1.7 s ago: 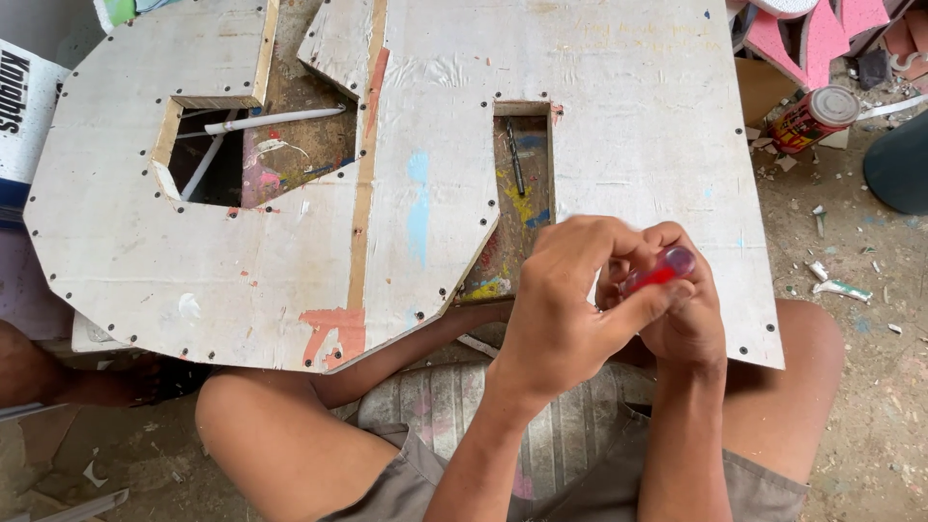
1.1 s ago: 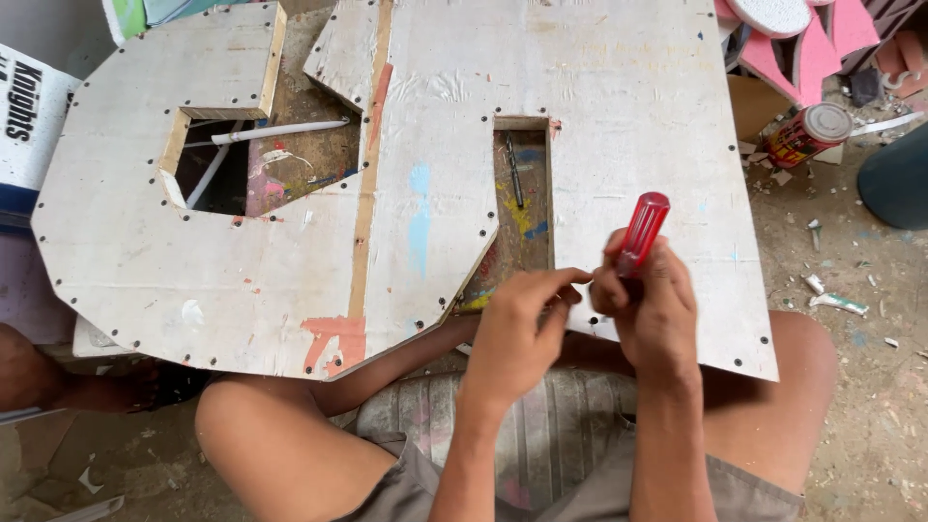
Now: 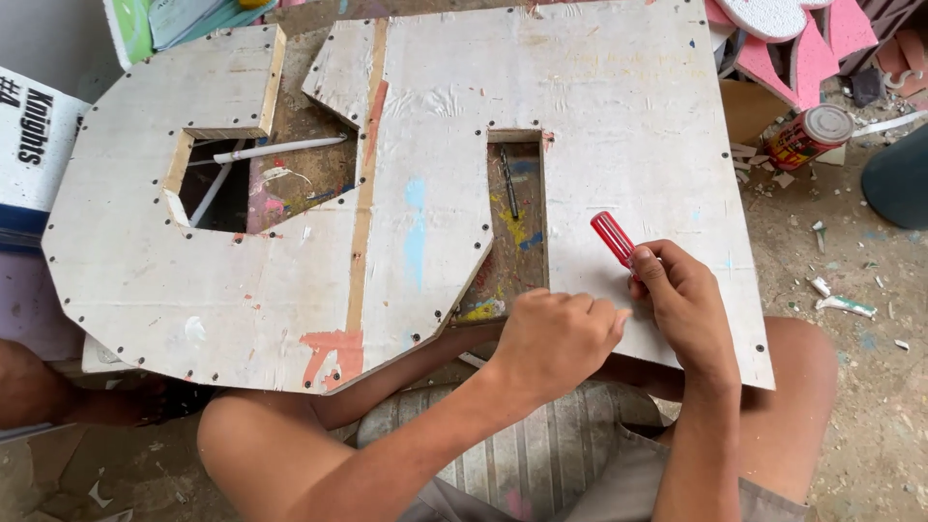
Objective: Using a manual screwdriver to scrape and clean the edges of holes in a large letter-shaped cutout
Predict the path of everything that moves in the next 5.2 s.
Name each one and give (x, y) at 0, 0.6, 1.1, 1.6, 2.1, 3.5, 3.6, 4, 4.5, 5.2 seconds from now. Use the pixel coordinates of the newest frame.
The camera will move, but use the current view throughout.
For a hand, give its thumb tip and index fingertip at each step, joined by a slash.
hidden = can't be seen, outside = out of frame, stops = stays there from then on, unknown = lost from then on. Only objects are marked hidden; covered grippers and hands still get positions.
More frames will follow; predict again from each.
red-handled screwdriver: (626, 255) (625, 256) (609, 274) (506, 197) stops
dark metal drill bit: (509, 184) (508, 168) (499, 165) (521, 316) (581, 334) hidden hidden (610, 329) hidden hidden
left hand: (608, 311)/(584, 336) (522, 196)/(504, 203) (490, 188)/(492, 208) (526, 296)/(533, 299) (578, 313)/(590, 320) (612, 299)/(623, 295) (610, 311)/(627, 307) (618, 309)/(642, 320) (615, 311)/(624, 304) (573, 285)/(608, 321)
right hand: (639, 246)/(619, 261) (639, 245)/(620, 262) (618, 290)/(615, 262) (584, 277)/(573, 264) (594, 329)/(575, 311) (594, 328)/(592, 328) (593, 332)/(596, 332) (597, 333)/(613, 343) (599, 334)/(604, 335) (615, 320)/(605, 324)

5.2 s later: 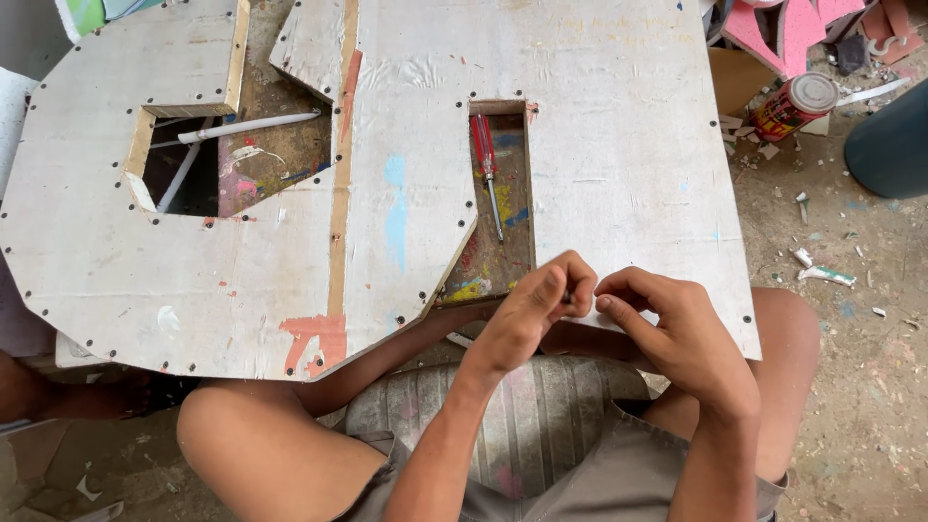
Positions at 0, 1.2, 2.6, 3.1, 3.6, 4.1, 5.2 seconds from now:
left hand: (560, 263)/(596, 299) (568, 307)/(604, 327) (562, 294)/(574, 332) (609, 299)/(581, 297) (568, 278)/(583, 316) (606, 283)/(570, 291) (563, 282)/(569, 271)
right hand: (604, 297)/(594, 302) (626, 290)/(622, 296) (636, 291)/(629, 294) (636, 284)/(628, 291) (633, 283)/(621, 289) (631, 279)/(621, 283) (603, 303)/(580, 290)

